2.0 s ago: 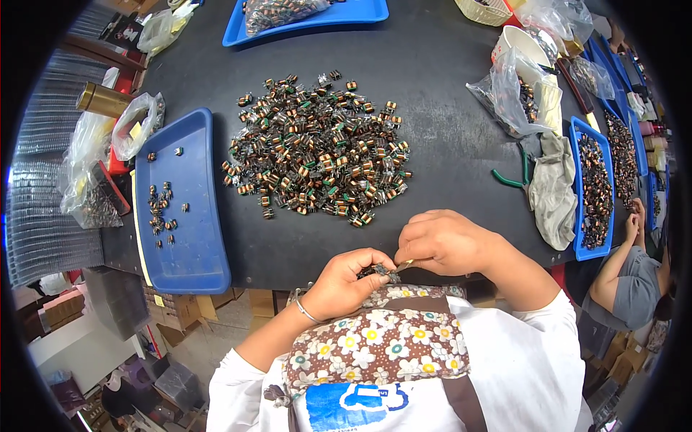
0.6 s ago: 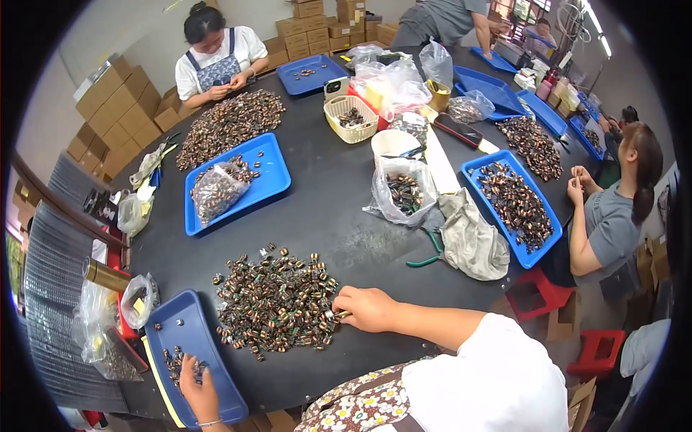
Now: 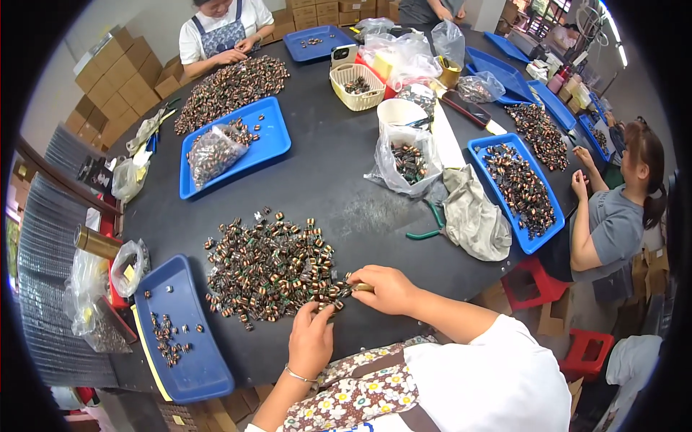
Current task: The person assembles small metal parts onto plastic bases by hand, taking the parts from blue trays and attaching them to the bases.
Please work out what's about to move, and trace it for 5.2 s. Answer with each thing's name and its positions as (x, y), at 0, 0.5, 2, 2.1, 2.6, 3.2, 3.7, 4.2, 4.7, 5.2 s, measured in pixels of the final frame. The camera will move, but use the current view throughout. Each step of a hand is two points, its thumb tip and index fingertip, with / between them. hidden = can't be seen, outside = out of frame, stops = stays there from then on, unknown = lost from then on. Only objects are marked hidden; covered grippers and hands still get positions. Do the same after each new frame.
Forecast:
gold metal tweezers: (362, 287) (376, 294) (342, 326) (341, 331) (337, 332) (339, 323) (347, 315) (354, 311) (349, 315) (347, 318)
handful of small copper coil components: (323, 308) (314, 323) (321, 335) (323, 338) (325, 340) (310, 328) (314, 326) (321, 325) (325, 329) (323, 332)
small copper coil component: hidden hidden hidden hidden hidden (327, 321) (332, 321) (342, 315) (334, 324) (332, 327)
left hand: (328, 327)/(329, 308) (312, 330)/(309, 325) (324, 335)/(327, 329) (324, 337)/(325, 331) (319, 339)/(326, 334) (307, 331)/(302, 318) (315, 329)/(306, 322) (322, 328)/(316, 321) (326, 331)/(325, 323) (326, 333)/(324, 328)
right hand: (358, 293)/(353, 282) (372, 297)/(373, 288) (333, 337)/(333, 327) (334, 339)/(330, 328) (340, 335)/(334, 330) (337, 326)/(333, 318) (340, 322)/(335, 314) (345, 320)/(338, 309) (338, 327)/(335, 318) (336, 330)/(333, 322)

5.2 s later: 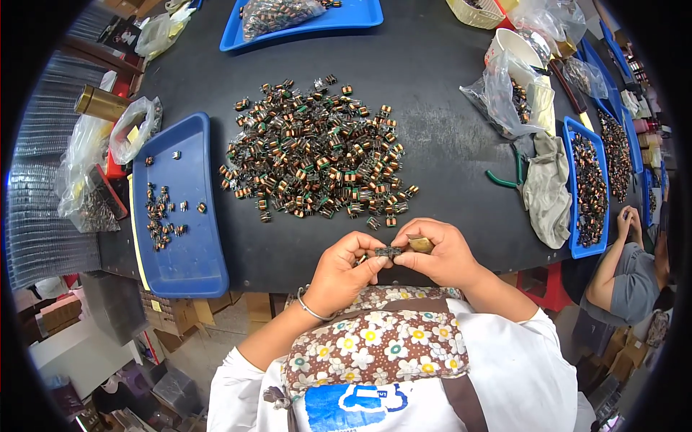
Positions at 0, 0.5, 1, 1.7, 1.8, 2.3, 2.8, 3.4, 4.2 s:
gold metal tweezers: (418, 245) (408, 251) (405, 265) (421, 248) (421, 248) (417, 253) (405, 254) (394, 259) (414, 214)
handful of small copper coil components: (379, 254) (378, 257) (375, 264) (366, 247) (365, 245) (372, 259) (372, 269) (372, 270) (353, 280)
small copper coil component: (373, 224) (373, 224) (373, 224) (377, 226) (378, 240) hidden hidden hidden hidden
left hand: (383, 256)/(382, 248) (377, 256)/(383, 251) (376, 265)/(378, 261) (374, 231)/(379, 217) (376, 247)/(379, 232) (383, 262)/(385, 252) (374, 260)/(384, 256) (371, 261)/(381, 255) (363, 253)/(371, 258)
right hand: (399, 257)/(398, 245) (400, 262)/(404, 251) (407, 273)/(398, 265) (403, 255)/(397, 243) (403, 257)/(398, 244) (400, 264)/(398, 252) (402, 258)/(401, 252) (397, 262)/(392, 255) (409, 215)/(412, 203)

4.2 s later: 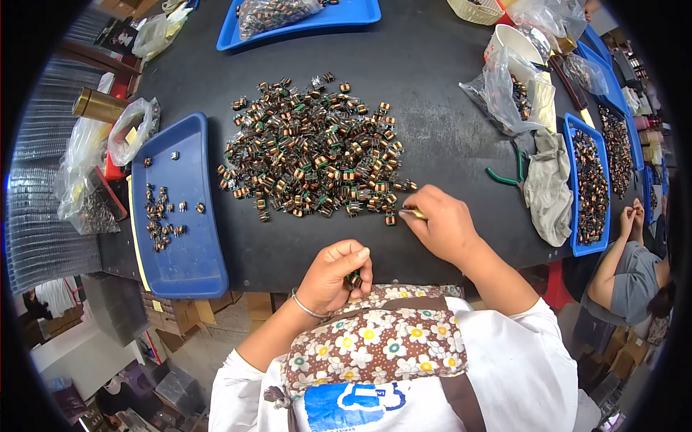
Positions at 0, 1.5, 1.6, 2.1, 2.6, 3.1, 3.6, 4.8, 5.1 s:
gold metal tweezers: (414, 213) (412, 247) (411, 247) (400, 255) (399, 259) (405, 253) (423, 220) (412, 231) (403, 242)
handful of small copper coil components: (353, 281) (364, 255) (365, 257) (371, 260) (375, 268) (376, 272) (362, 279) (360, 277) (353, 267)
small copper coil component: (390, 219) (387, 252) (387, 254) hidden hidden hidden hidden hidden hidden
left hand: (363, 253)/(371, 258) (374, 256)/(377, 247) (375, 255)/(380, 245) (381, 262)/(384, 257) (382, 271)/(386, 265) (385, 275)/(389, 268) (365, 259)/(382, 259) (364, 250)/(377, 258) (371, 252)/(375, 256)
right hand: (409, 214)/(412, 202) (393, 260)/(394, 247) (392, 260)/(394, 249) (404, 256)/(399, 250) (405, 261)/(398, 255) (408, 259)/(402, 255) (414, 226)/(411, 215) (402, 236)/(403, 225) (398, 242)/(396, 227)

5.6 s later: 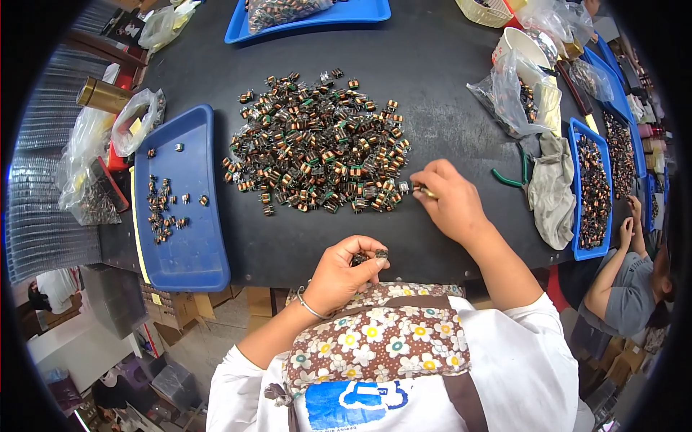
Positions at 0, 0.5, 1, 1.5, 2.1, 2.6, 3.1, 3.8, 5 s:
gold metal tweezers: (428, 192) (421, 239) (426, 248) (419, 254) (410, 258) (402, 258) (394, 257) (413, 227) (418, 240)
handful of small copper coil components: (368, 258) (369, 261) (365, 263) (374, 257) (377, 260) (375, 267) (371, 265) (353, 261) (362, 256)
small copper coil component: (417, 187) (411, 218) (403, 252) (398, 254) hidden hidden hidden hidden hidden
left hand: (381, 260)/(383, 252) (381, 264)/(382, 255) (376, 265)/(378, 257) (388, 257)/(389, 250) (384, 260)/(389, 254) (379, 261)/(388, 253) (376, 261)/(384, 251) (368, 251)/(372, 240) (371, 253)/(373, 242)
right hand: (423, 192)/(420, 177) (411, 245)/(401, 237) (409, 260)/(400, 244) (402, 263)/(397, 245) (411, 267)/(405, 260) (406, 259)/(400, 251) (401, 257)/(396, 249) (401, 234)/(403, 223) (398, 253)/(401, 241)

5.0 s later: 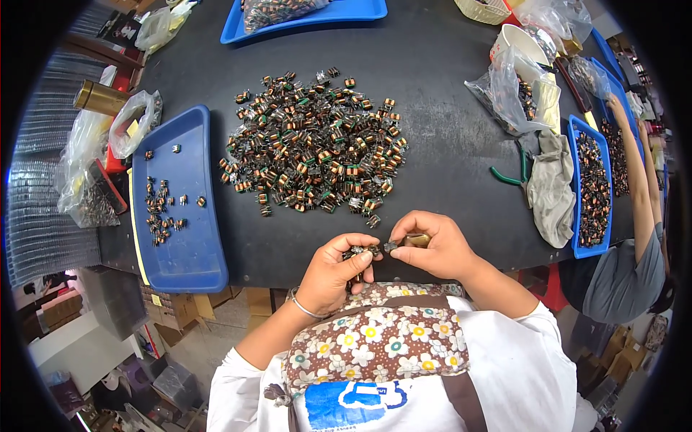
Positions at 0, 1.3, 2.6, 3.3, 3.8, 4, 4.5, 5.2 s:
gold metal tweezers: (416, 240) (384, 229) (425, 240) (421, 245) (404, 250) (399, 257) (397, 259) (413, 246)
handful of small copper coil components: (360, 256) (206, 228) hidden hidden hidden hidden hidden hidden
handful of small copper coil components: hidden hidden (386, 244) (381, 243) (379, 257) (380, 261) (382, 264) (364, 258)
small copper coil component: (373, 221) (375, 227) (402, 243) (401, 245) (403, 236) (404, 233) (406, 225) (398, 245)
left hand: (369, 254)/(371, 243) (194, 209)/(197, 196) (385, 250)/(388, 239) (383, 249)/(391, 238) (373, 254)/(385, 247) (372, 257)/(382, 251) (374, 257)/(383, 252) (379, 253)/(385, 245)
right hand: (397, 254)/(400, 241) (387, 232)/(377, 219) (405, 250)/(404, 237) (403, 253)/(408, 241) (402, 252)/(398, 247) (399, 259)/(395, 253) (399, 261)/(396, 254) (402, 254)/(402, 234)

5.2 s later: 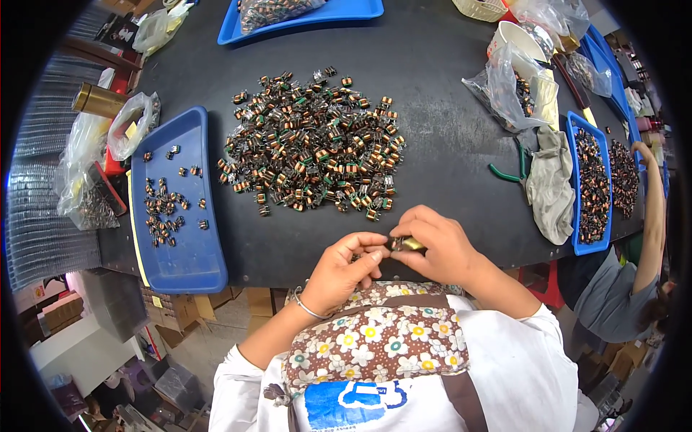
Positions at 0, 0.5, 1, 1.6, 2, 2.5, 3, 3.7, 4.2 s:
gold metal tweezers: (411, 244) (399, 252) (397, 256) (395, 252) (399, 207) (400, 244) (412, 211) (391, 234) (400, 243)
handful of small copper coil components: (361, 257) (380, 257) (380, 262) (376, 261) (353, 265) (367, 251) (365, 252) (363, 255) hidden
left hand: (377, 251)/(382, 244) (372, 258)/(384, 247) (373, 259)/(386, 251) (369, 259)/(381, 249) (356, 245)/(365, 248) (373, 250)/(378, 242) (372, 254)/(378, 242) (372, 255)/(372, 249) (360, 248)/(365, 247)
right hand: (399, 252)/(399, 233) (399, 257)/(396, 249) (401, 259)/(396, 251) (398, 250)/(390, 244) (395, 212)/(398, 199) (390, 249)/(381, 238) (404, 216)/(402, 202) (382, 236)/(375, 226) (397, 245)/(392, 230)

